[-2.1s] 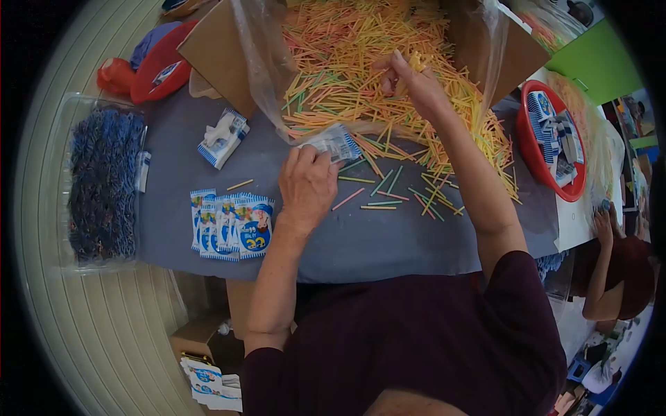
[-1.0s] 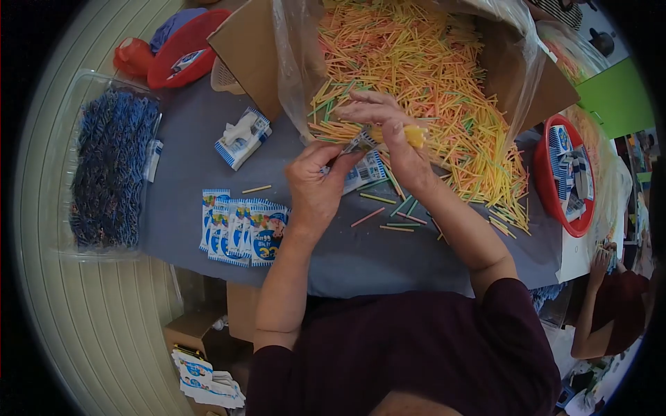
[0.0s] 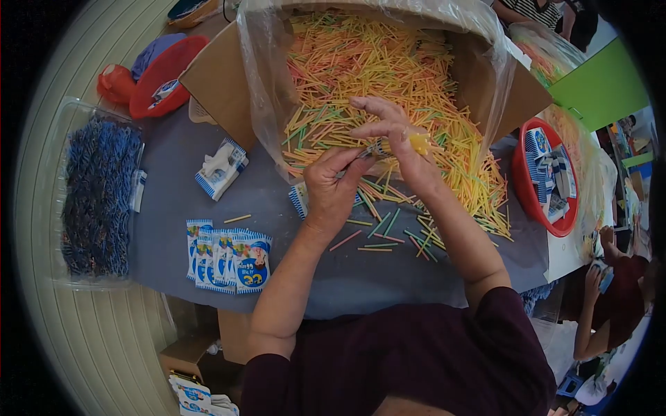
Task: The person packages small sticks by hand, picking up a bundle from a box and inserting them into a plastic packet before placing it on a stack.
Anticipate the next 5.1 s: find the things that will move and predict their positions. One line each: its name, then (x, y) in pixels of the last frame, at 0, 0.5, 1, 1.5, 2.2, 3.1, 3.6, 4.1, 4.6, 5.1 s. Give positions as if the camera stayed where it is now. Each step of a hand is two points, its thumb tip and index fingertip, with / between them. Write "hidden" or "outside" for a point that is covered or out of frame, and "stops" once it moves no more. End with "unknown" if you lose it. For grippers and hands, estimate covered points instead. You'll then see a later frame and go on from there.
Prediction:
blue and white plastic packet: (371, 152) (370, 129) (368, 137) (283, 245) (263, 267) (263, 267) (263, 267) (263, 267) (263, 267) hidden
blue and white plastic packet: (304, 199) (304, 199) (304, 199) (304, 199) (304, 199) (336, 189) (363, 160) (368, 149) (375, 172) (243, 259)
bundle of colored sticks: (406, 145) (393, 108) hidden hidden hidden hidden hidden hidden hidden hidden
bundle of colored sticks: hidden hidden hidden hidden (426, 69) (457, 87) (436, 115) (397, 124) hidden hidden
left hand: (369, 161)/(366, 150) (378, 140)/(380, 123) (379, 117)/(380, 104) (278, 230)/(279, 220) (329, 217)/(328, 206) (326, 205)/(327, 199) (352, 176)/(349, 171) (365, 163)/(360, 153) (363, 177)/(364, 169) (228, 259)/(224, 241)
right hand: (393, 133)/(354, 129) (370, 94)/(344, 114) (359, 98)/(342, 69) (406, 126)/(400, 112) (430, 79)/(432, 60) (441, 69)/(428, 67) (423, 94)/(375, 108) (367, 119)/(337, 118) (386, 140)/(351, 127) (425, 133)/(424, 122)

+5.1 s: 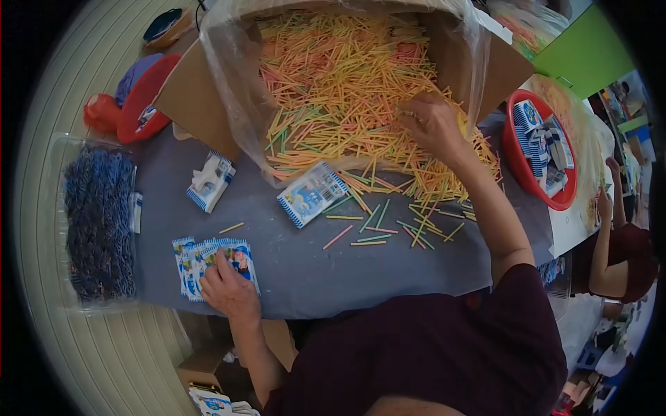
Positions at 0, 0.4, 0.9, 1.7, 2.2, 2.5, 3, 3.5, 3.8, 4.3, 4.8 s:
blue and white plastic packet: (312, 194) (312, 194) (317, 183) (313, 186) (312, 188) (311, 191) (331, 150) (358, 98) (342, 143) (230, 268) (243, 269)
bundle of colored sticks: hidden hidden (379, 81) (377, 72) (403, 92) (401, 97) (363, 112) hidden hidden hidden hidden
left hand: (226, 268)/(220, 252) (317, 212)/(314, 195) (315, 204)/(314, 195) (309, 210)/(308, 197) (305, 211)/(305, 202) (299, 210)/(300, 204) (328, 164)/(321, 159) (349, 100)/(354, 90) (332, 149)/(334, 145) (276, 254)/(264, 220) (312, 205)/(310, 193)
right hand: (405, 120)/(402, 108) (400, 117)/(394, 93) (386, 88)/(385, 72) (362, 67)/(353, 73) (382, 81)/(368, 89) (382, 81)/(364, 92) (346, 101)/(320, 115) (371, 42)/(333, 37) (340, 149)/(334, 138) (376, 126)/(339, 88) (352, 83)/(360, 75)

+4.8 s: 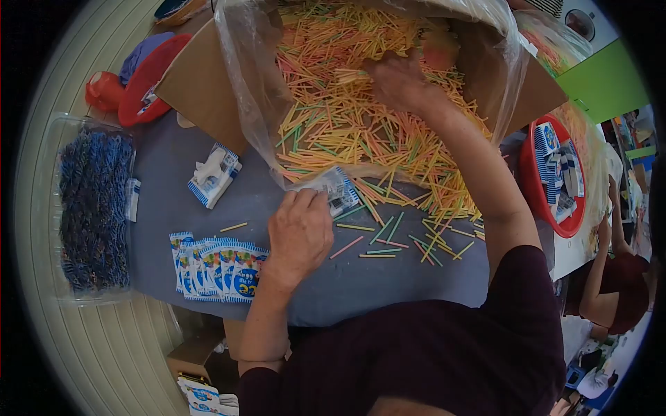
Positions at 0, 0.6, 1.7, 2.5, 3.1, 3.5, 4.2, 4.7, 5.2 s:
blue and white plastic packet: (328, 193) (326, 193) (378, 122) (382, 92) (324, 193) (243, 269) (241, 275) stops
bundle of colored sticks: (359, 76) (365, 57) (468, 75) hidden hidden hidden hidden hidden hidden
bundle of colored sticks: hidden hidden hidden hidden hidden hidden hidden (436, 74) (401, 120)
left hand: (325, 215)/(324, 201) (322, 215)/(323, 210) (377, 142)/(369, 131) (380, 95)/(380, 80) (327, 195)/(324, 173) (246, 274)/(234, 247) (321, 227)/(323, 214) (327, 217)/(321, 219) (320, 214)/(319, 211)
right hand: (377, 84)/(386, 77) (356, 77)/(350, 52) (442, 47)/(414, 47) (401, 30)/(376, 20) (353, 194)/(336, 183) (385, 171)/(373, 163) (420, 25)/(420, 7) (430, 80)/(435, 72) (379, 120)/(381, 129)

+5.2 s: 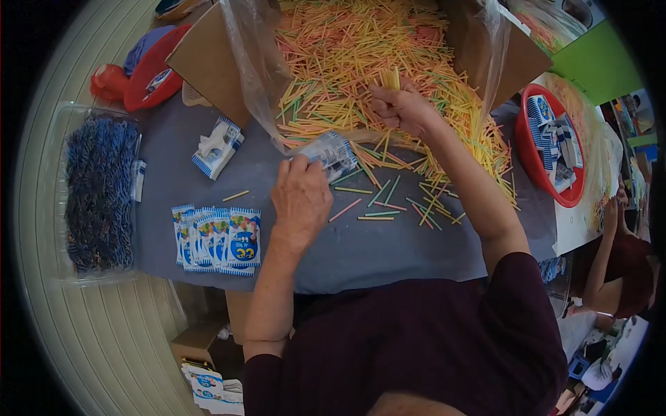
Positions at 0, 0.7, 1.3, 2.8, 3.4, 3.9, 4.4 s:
blue and white plastic packet: (327, 156) (324, 157) (324, 159) (338, 113) (307, 201) (306, 194) (297, 219)
bundle of colored sticks: (391, 85) (359, 155) (406, 107) hidden hidden hidden hidden
left hand: (317, 175)/(316, 171) (317, 176)/(315, 174) (317, 174)/(313, 172) (346, 127)/(340, 101) (304, 210)/(302, 196) (303, 205)/(300, 186) (299, 228)/(293, 217)
right hand: (371, 86)/(373, 94) (370, 151)/(370, 150) (396, 99)/(389, 102) (326, 47)/(299, 25) (371, 192)/(317, 121) (328, 209)/(296, 168) (303, 235)/(275, 217)

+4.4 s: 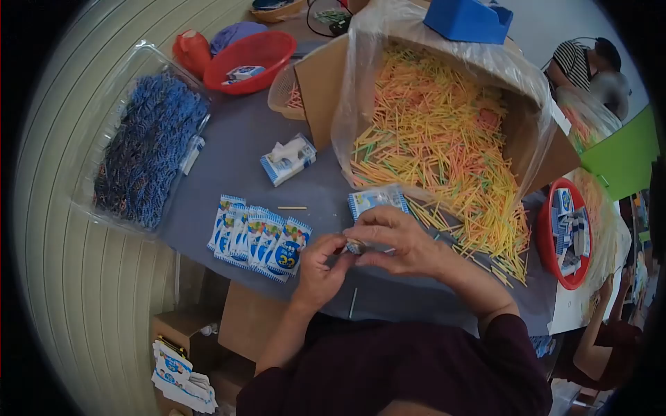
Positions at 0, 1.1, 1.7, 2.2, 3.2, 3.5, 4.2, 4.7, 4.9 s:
blue and white plastic packet: (355, 245) (350, 254) (342, 246) (302, 250) stops
bundle of colored sticks: hidden hidden hidden hidden hidden (482, 139) (465, 192) (448, 195) (441, 190)
left hand: (353, 253)/(353, 242) (343, 262)/(338, 251) (336, 260)/(333, 250) (292, 243)/(293, 223) (382, 228)/(384, 219) (385, 224)/(383, 220) (379, 212)/(379, 208) (379, 212)/(377, 206) (386, 212)/(384, 201)
right hand: (362, 259)/(349, 236) (364, 240)/(363, 240) (348, 259)/(343, 245) (472, 142)/(470, 140) (490, 117)/(492, 105) (471, 133)/(469, 133) (466, 170)/(445, 178) (450, 170)/(423, 176) (450, 165)/(411, 172)

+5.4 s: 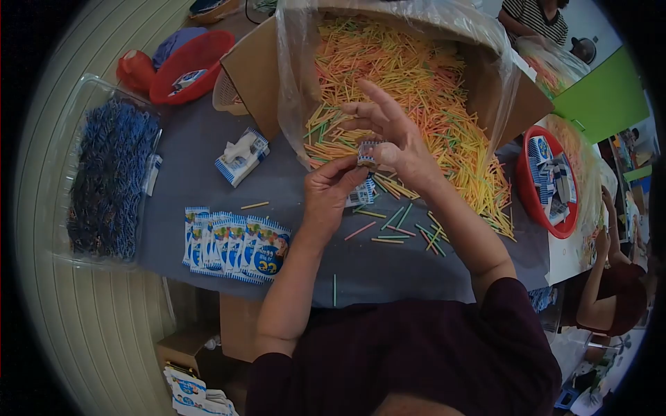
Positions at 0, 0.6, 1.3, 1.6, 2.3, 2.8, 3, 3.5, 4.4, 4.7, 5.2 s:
blue and white plastic packet: (365, 156) (279, 255) (274, 253) stops
blue and white plastic packet: (359, 193) (359, 193) (359, 193) (359, 193) (359, 193) (359, 193) (359, 193) (350, 183) (371, 167) (372, 159) (363, 172)
bundle of colored sticks: hidden hidden hidden hidden hidden hidden hidden (459, 93) (413, 144) (389, 132) hidden
left hand: (365, 172)/(365, 156) (285, 263)/(281, 251) (343, 211)/(346, 194) (342, 209)/(345, 198) (345, 207)/(344, 204) (345, 204)/(344, 204) (345, 206)/(343, 206) (345, 207)/(345, 203) (371, 184)/(368, 176) (377, 164)/(376, 155) (349, 169)/(359, 166)
right hand: (377, 139)/(362, 83) (412, 121)/(405, 116) (414, 58)/(413, 41) (416, 57)/(420, 43) (428, 75)/(433, 75) (411, 77)/(418, 74) (415, 73)/(419, 72) (443, 84)/(453, 103) (406, 129)/(365, 142) (378, 144)/(351, 115) (376, 160)/(364, 131)

